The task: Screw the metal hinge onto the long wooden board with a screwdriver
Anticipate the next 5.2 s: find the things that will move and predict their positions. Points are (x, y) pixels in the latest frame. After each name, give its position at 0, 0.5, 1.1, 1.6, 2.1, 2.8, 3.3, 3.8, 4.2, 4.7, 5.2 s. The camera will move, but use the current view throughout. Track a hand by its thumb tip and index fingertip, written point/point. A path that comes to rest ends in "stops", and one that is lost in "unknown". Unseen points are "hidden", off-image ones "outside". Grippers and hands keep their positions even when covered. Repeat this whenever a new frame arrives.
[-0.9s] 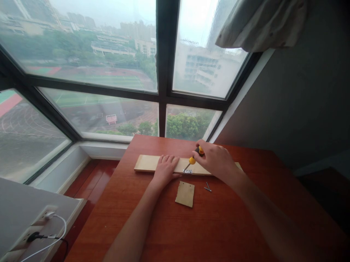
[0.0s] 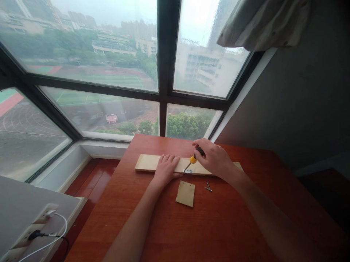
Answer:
right hand: (197, 151)/(193, 145) (198, 151)/(193, 141) (201, 154)/(194, 143) (199, 156)/(191, 145) (199, 161)/(188, 146) (191, 154)/(192, 151) (192, 154)/(192, 153) (196, 152)/(198, 145) (198, 156)/(194, 145) (201, 154)/(198, 145) (205, 154)/(203, 146)

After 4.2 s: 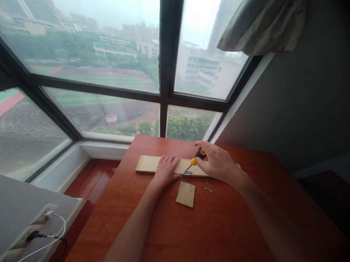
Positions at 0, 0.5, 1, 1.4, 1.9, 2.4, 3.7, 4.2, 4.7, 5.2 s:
yellow and black screwdriver: (197, 159) (198, 157) (200, 158) (208, 159) (210, 159) (213, 159) (202, 160) stops
right hand: (199, 157)/(195, 146) (202, 155)/(199, 146) (205, 154)/(203, 147) (213, 154)/(213, 149) (216, 153)/(217, 149) (219, 153)/(219, 150) (203, 153)/(205, 150) (202, 152)/(202, 149) stops

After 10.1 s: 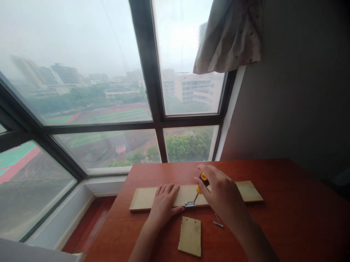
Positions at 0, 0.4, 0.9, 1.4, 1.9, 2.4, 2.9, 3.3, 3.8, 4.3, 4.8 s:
yellow and black screwdriver: (200, 186) (199, 186) (200, 185) (199, 186) (200, 186) (199, 185) (199, 185) (200, 184) (198, 184) (197, 185) (205, 178)
right hand: (199, 179)/(197, 170) (200, 180)/(197, 168) (200, 180)/(196, 168) (200, 179)/(197, 170) (203, 180)/(197, 168) (205, 184)/(196, 168) (203, 183)/(195, 168) (203, 179)/(195, 162) (203, 181)/(195, 165) (199, 182)/(192, 166) (210, 175)/(205, 157)

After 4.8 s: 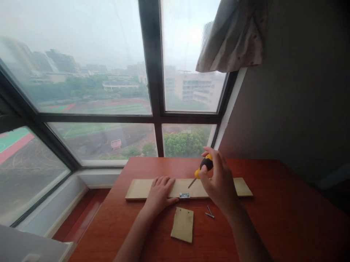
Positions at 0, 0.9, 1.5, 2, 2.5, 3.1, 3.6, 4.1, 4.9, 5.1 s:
yellow and black screwdriver: (201, 170) (215, 197) (215, 198) (213, 206) (214, 199) (207, 182) (194, 177) (185, 176) stops
small silver screw: (188, 195) (187, 194) (192, 194) (207, 210) (209, 213) stops
left hand: (177, 200)/(176, 180) (177, 200)/(176, 180) (178, 199)/(176, 180) (177, 199)/(176, 179) (177, 200)/(176, 180) (180, 201)/(182, 186) (180, 201)/(182, 187) (180, 199)/(182, 189) stops
right hand: (205, 168)/(202, 150) (188, 193)/(190, 195) (194, 190)/(195, 192) (209, 208)/(209, 210) (212, 200)/(205, 190) (207, 168)/(207, 171) (194, 164)/(196, 167) (186, 169)/(187, 163) (181, 167)/(187, 166) (186, 176)/(178, 159)

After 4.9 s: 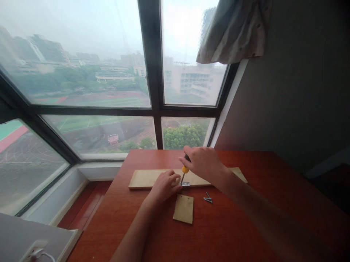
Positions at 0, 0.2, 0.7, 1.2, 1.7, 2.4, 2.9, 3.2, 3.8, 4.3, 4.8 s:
yellow and black screwdriver: (186, 167) (185, 165) (185, 165) (184, 167) (185, 165) (194, 161) (203, 169) (204, 169) (196, 170) (192, 169) (214, 163)
left hand: (180, 188)/(181, 181) (181, 187)/(181, 180) (181, 189)/(182, 181) (182, 189)/(183, 180) (179, 185)/(182, 181) (181, 183)/(182, 183) (181, 183)/(182, 183) (181, 183)/(182, 184) (180, 184)/(181, 184) (182, 180)/(184, 182) (188, 186)/(188, 187)
right hand: (182, 157)/(187, 156) (187, 165)/(179, 150) (186, 161)/(181, 153) (186, 163)/(181, 152) (188, 163)/(181, 150) (195, 155)/(192, 149) (208, 161)/(208, 159) (208, 162)/(207, 158) (198, 168)/(195, 160) (193, 164)/(189, 156) (221, 156)/(223, 156)

